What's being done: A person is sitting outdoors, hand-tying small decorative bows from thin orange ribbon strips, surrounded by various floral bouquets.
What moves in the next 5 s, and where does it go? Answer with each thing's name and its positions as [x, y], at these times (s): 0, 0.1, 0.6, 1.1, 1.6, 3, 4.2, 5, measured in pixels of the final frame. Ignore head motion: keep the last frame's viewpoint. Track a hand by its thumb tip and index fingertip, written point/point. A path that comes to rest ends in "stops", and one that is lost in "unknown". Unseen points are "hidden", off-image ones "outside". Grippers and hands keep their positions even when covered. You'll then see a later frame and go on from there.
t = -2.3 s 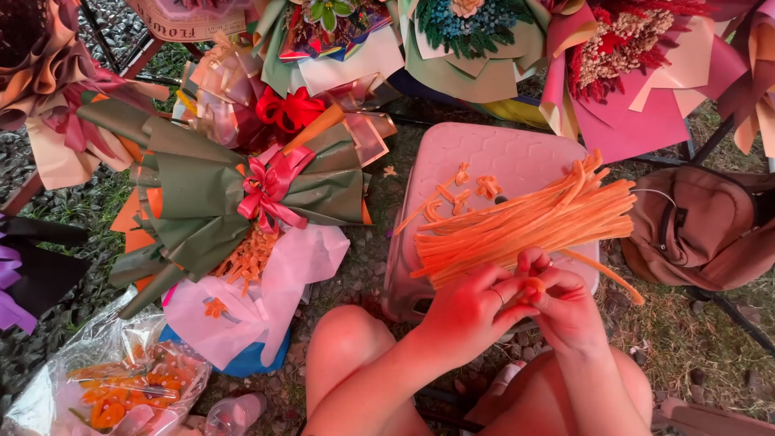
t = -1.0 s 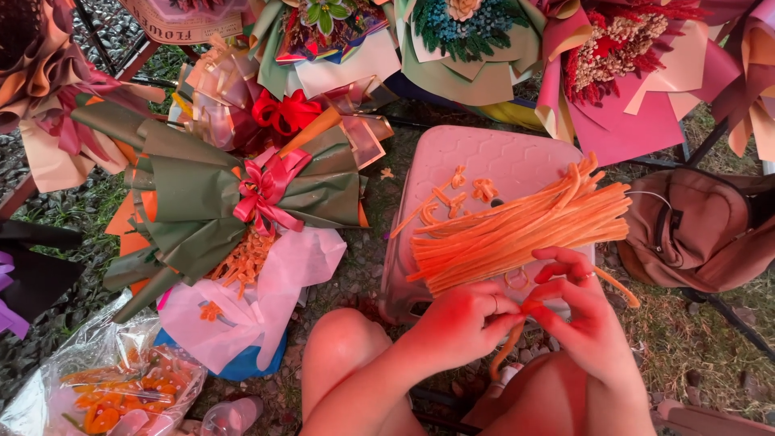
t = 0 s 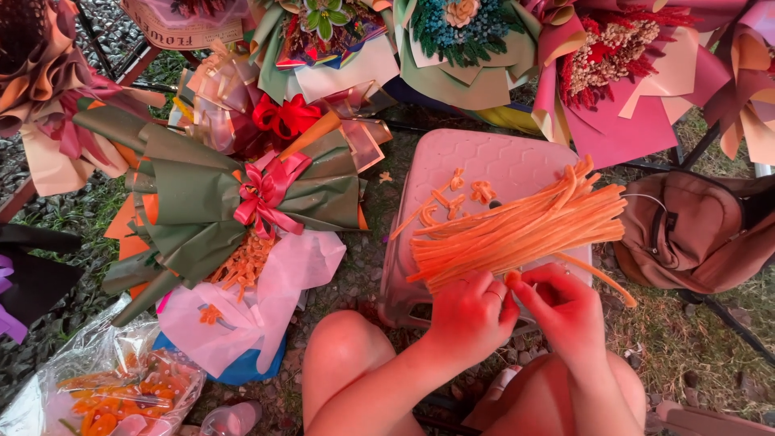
orange pipe cleaner: [511, 280] [511, 278] [540, 325] [524, 308] [505, 275] [530, 286] [507, 284] [508, 301]
left hand: [508, 291]/[496, 304] [511, 294]/[501, 307] [536, 328]/[536, 334] [528, 312]/[530, 303] [508, 285]/[509, 269] [520, 290]/[534, 276] [510, 282]/[508, 273] [518, 307]/[513, 308]
right hand: [514, 283]/[519, 290] [516, 284]/[519, 290] [547, 314]/[538, 317] [554, 285]/[533, 269] [519, 295]/[514, 290] [543, 272]/[546, 280] [553, 313]/[527, 269] [533, 305]/[526, 299]

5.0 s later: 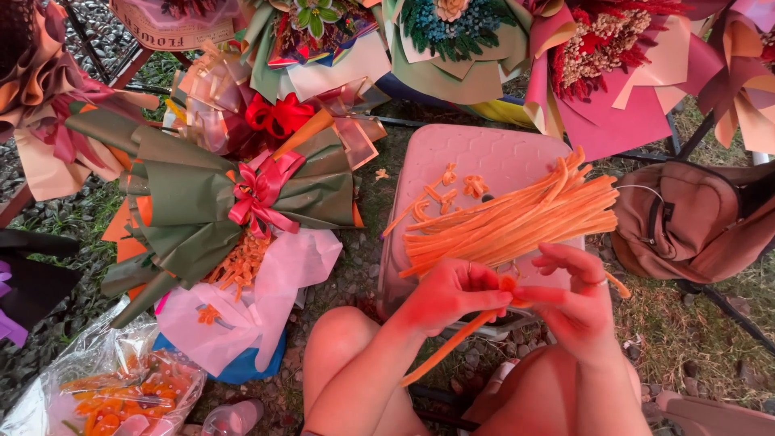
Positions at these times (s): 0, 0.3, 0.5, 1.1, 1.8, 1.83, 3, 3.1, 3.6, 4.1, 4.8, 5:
orange pipe cleaner: [500, 294] [511, 276] [513, 274] [501, 294] [507, 261] [507, 262] [491, 272] [492, 272] [491, 276] [511, 271] [502, 261] [500, 261]
left hand: [510, 300]/[505, 301] [512, 288]/[513, 279] [508, 280]/[512, 272] [507, 298]/[510, 296] [503, 270]/[498, 268] [505, 273]/[500, 265] [484, 270]/[486, 247] [485, 275]/[487, 251] [485, 280]/[488, 275] [512, 278]/[512, 276] [503, 269]/[509, 262] [503, 269]/[508, 261]
right hand: [525, 297]/[518, 292] [523, 282]/[529, 278] [520, 277]/[519, 282] [522, 297]/[521, 295] [502, 288]/[495, 281] [504, 285]/[498, 281] [506, 293]/[502, 300] [505, 293]/[503, 302] [511, 287]/[512, 290] [529, 257]/[527, 262] [514, 269]/[519, 263] [513, 271]/[517, 264]

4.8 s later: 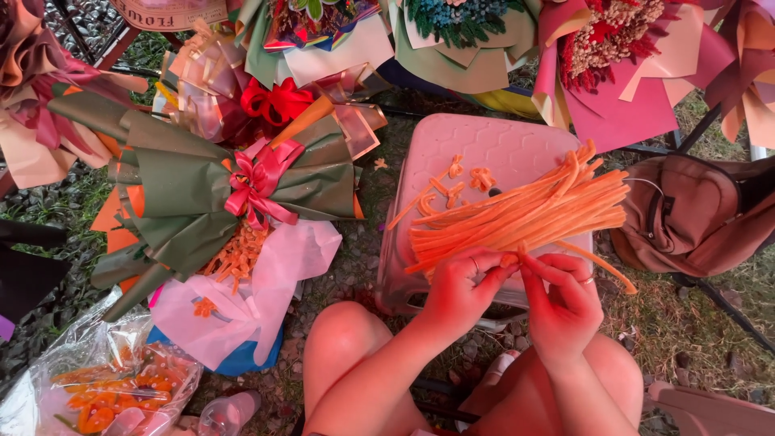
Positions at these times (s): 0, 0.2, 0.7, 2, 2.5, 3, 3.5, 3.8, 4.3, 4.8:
orange pipe cleaner: [512, 257] [511, 257] [510, 270] [512, 299] [526, 314] [524, 313] [514, 266] [499, 254] [507, 265] [512, 255]
left hand: [514, 266]/[520, 258] [515, 265]/[519, 257] [512, 271]/[519, 264] [524, 312]/[526, 305] [530, 320]/[537, 317] [537, 326]/[538, 323] [521, 265]/[518, 269] [504, 252]/[501, 250] [503, 248]/[497, 253] [509, 253]/[502, 251]
right hand: [524, 265]/[530, 259] [523, 267]/[529, 260] [543, 291]/[525, 263] [536, 300]/[535, 305] [549, 309]/[544, 306] [546, 309]/[545, 320] [541, 270]/[543, 255] [511, 278]/[509, 282] [517, 276]/[515, 277] [516, 270]/[525, 268]

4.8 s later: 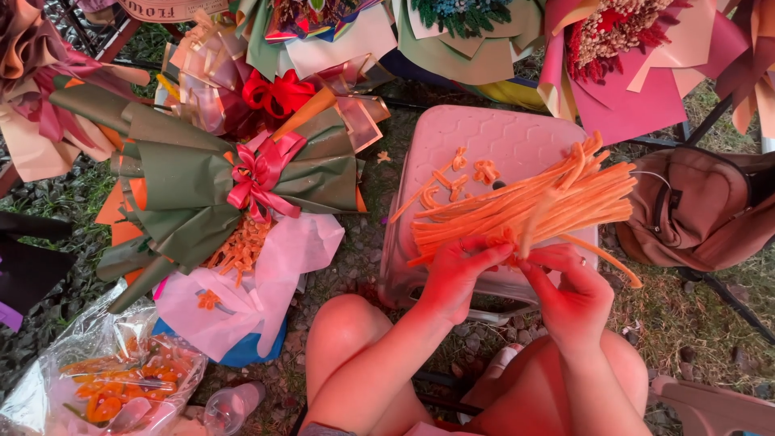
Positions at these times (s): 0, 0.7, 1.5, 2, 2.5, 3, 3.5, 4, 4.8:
orange pipe cleaner: [513, 248] [502, 247] [499, 244] [490, 237] [507, 255] [502, 272] [491, 262] [503, 249] [515, 285]
left hand: [510, 246]/[504, 244] [526, 253]/[514, 246] [516, 251]/[478, 205] [505, 239]/[467, 202] [514, 259]/[484, 217] [512, 291]/[504, 220] [503, 275]/[493, 218] [507, 262]/[488, 220] [526, 295]/[519, 295]
right hand: [517, 263]/[527, 261] [523, 258]/[518, 261] [519, 251]/[523, 250] [521, 257]/[523, 249] [516, 258]/[514, 256] [513, 269]/[509, 267] [500, 267]/[510, 237] [525, 251]/[519, 245] [534, 263]/[532, 256]

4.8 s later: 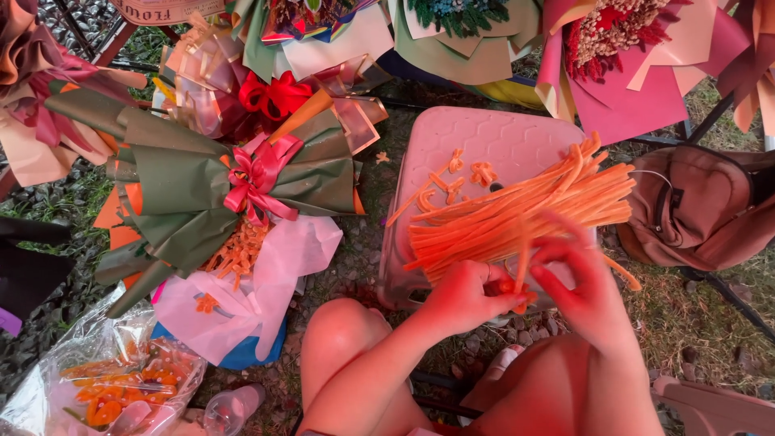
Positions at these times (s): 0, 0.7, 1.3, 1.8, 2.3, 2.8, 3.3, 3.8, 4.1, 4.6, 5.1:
orange pipe cleaner: [515, 289] [517, 290] [522, 253] [510, 240] [508, 253] [519, 277] [519, 279] [521, 265] [524, 261] [521, 332] [515, 269]
left hand: [526, 301]/[519, 300] [524, 307]/[520, 296] [530, 260]/[526, 266] [520, 245]/[519, 249] [519, 257]/[520, 260] [524, 285]/[522, 276] [536, 292]/[532, 289] [526, 270]/[523, 267] [525, 275]/[523, 260] [522, 334]/[525, 341] [509, 277]/[508, 275]
right hand: [534, 267]/[532, 261] [525, 275]/[538, 266] [535, 256]/[543, 255] [518, 260]/[519, 246] [548, 260]/[531, 250] [531, 275]/[532, 265] [536, 272]/[532, 278] [530, 263]/[537, 261] [535, 267]/[536, 267] [536, 325]/[529, 327] [519, 276]/[528, 277]

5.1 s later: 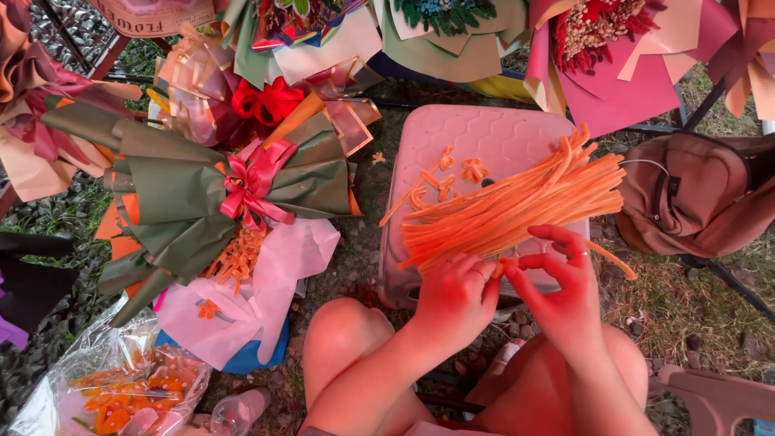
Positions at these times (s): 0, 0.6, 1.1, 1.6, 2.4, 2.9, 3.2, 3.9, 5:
orange pipe cleaner: [505, 264] [502, 272] [497, 279] [503, 257] [505, 277] [500, 266] [509, 271] [524, 315] [511, 300]
left hand: [500, 272]/[498, 270] [503, 278]/[503, 279] [504, 290]/[503, 283] [516, 259]/[512, 270] [502, 279]/[509, 263] [506, 268]/[509, 257] [503, 273]/[509, 265] [524, 325]/[524, 309] [505, 305]/[513, 305]
right hand: [509, 270]/[518, 271] [515, 271]/[517, 272] [515, 276]/[514, 273] [517, 264]/[520, 258] [513, 281]/[514, 274] [523, 279]/[534, 273] [531, 283]/[531, 275] [548, 312]/[540, 313] [521, 298]/[503, 303]

